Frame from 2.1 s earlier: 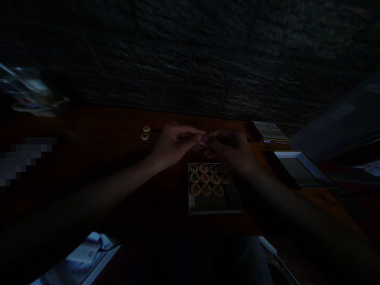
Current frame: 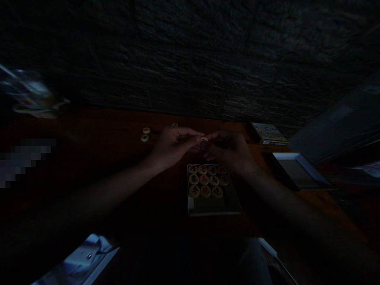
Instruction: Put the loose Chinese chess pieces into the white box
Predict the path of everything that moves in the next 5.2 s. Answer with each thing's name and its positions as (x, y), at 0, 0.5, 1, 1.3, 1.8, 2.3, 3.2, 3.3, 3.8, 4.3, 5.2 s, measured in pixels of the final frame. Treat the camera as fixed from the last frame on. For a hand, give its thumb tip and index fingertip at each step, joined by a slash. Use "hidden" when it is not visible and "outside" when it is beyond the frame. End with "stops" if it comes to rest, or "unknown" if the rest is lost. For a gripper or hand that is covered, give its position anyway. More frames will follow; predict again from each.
left hand: (208, 138)/(207, 137) (209, 145)/(209, 137) (210, 139)/(208, 137) (204, 131)/(205, 139) (206, 136)/(206, 141) stops
right hand: (198, 145)/(201, 143) (204, 136)/(201, 144) (200, 147)/(200, 137) (204, 144)/(201, 134) (200, 147)/(199, 136) stops

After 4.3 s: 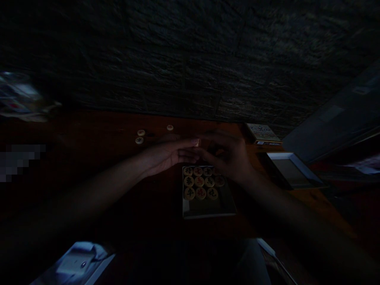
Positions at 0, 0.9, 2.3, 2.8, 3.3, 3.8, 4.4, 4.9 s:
left hand: (200, 141)/(200, 145) (200, 140)/(199, 145) (200, 143)/(202, 135) (201, 145)/(203, 135) (203, 148)/(206, 140) (201, 140)/(201, 135) (203, 150)/(203, 140) (201, 137)/(199, 134)
right hand: (196, 150)/(193, 139) (196, 150)/(193, 139) (198, 138)/(199, 140) (196, 141)/(199, 139) (196, 139)/(199, 144) (197, 144)/(199, 136) (196, 143)/(200, 140) (196, 143)/(196, 138)

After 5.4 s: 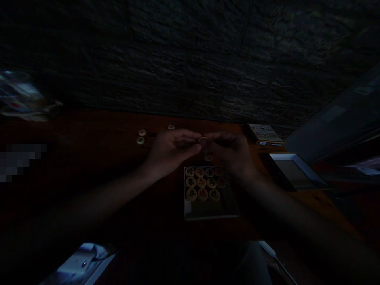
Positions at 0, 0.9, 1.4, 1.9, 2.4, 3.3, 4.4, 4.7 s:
round wooden chess piece with red character: (202, 141) (200, 140) (201, 144) (203, 142) (199, 140) (202, 142) (218, 134) (228, 178)
left hand: (207, 148)/(203, 139) (202, 138)/(201, 136) (208, 150)/(206, 139) (205, 142)/(204, 135) (201, 138)/(200, 131) (204, 140)/(205, 141) (192, 129)/(195, 140) (198, 138)/(201, 145)
right hand: (200, 140)/(201, 138) (198, 149)/(198, 137) (198, 142)/(200, 142) (199, 143)/(201, 141) (198, 146)/(197, 140) (198, 148)/(199, 138) (216, 145)/(216, 136) (240, 188)/(226, 181)

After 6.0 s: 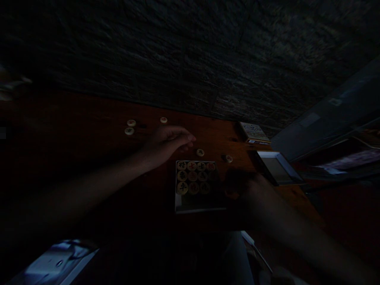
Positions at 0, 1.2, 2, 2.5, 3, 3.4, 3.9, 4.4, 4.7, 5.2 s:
round wooden chess piece with red character: (229, 159) (229, 158) (192, 134) (193, 136) (194, 137) (190, 134) (193, 139) (194, 137) (191, 134) (192, 138)
left hand: (194, 135)/(195, 141) (174, 115)/(178, 123) (192, 135)/(191, 133) (196, 142)/(196, 132) (196, 143)/(199, 132) (196, 135)/(194, 128) (197, 139)/(199, 133) (198, 145)/(200, 132) (196, 140)/(196, 129) (196, 139)/(197, 133)
right hand: (228, 195)/(213, 194) (230, 161)/(229, 160) (190, 133)/(191, 132) (191, 133)/(193, 135) (190, 135)/(193, 134) (189, 138)/(189, 131) (190, 134)/(193, 136) (190, 135)/(194, 135) (191, 136)/(192, 130) (190, 135)/(193, 135)

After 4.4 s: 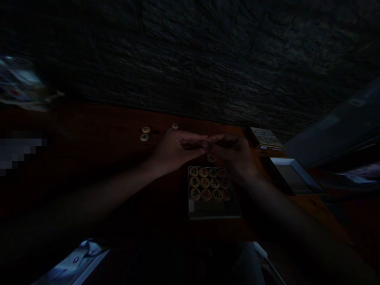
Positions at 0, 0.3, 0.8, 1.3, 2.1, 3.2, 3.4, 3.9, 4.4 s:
left hand: (210, 151)/(212, 138) (208, 147)/(207, 136) (208, 146)/(209, 140) (209, 152)/(209, 139) (209, 141)/(209, 138) (208, 141)/(207, 139) (209, 140)/(210, 139) (211, 148)/(211, 142) (208, 141)/(209, 136)

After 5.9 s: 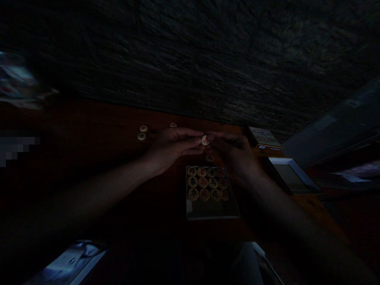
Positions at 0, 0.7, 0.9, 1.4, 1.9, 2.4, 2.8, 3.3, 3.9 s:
left hand: (205, 138)/(206, 135) (205, 136)/(206, 139) (206, 137)/(206, 139) (206, 138)/(205, 143) (207, 139)/(205, 146) stops
right hand: (206, 136)/(204, 136) (201, 148)/(202, 136) (201, 147)/(200, 135) (201, 147)/(200, 135) stops

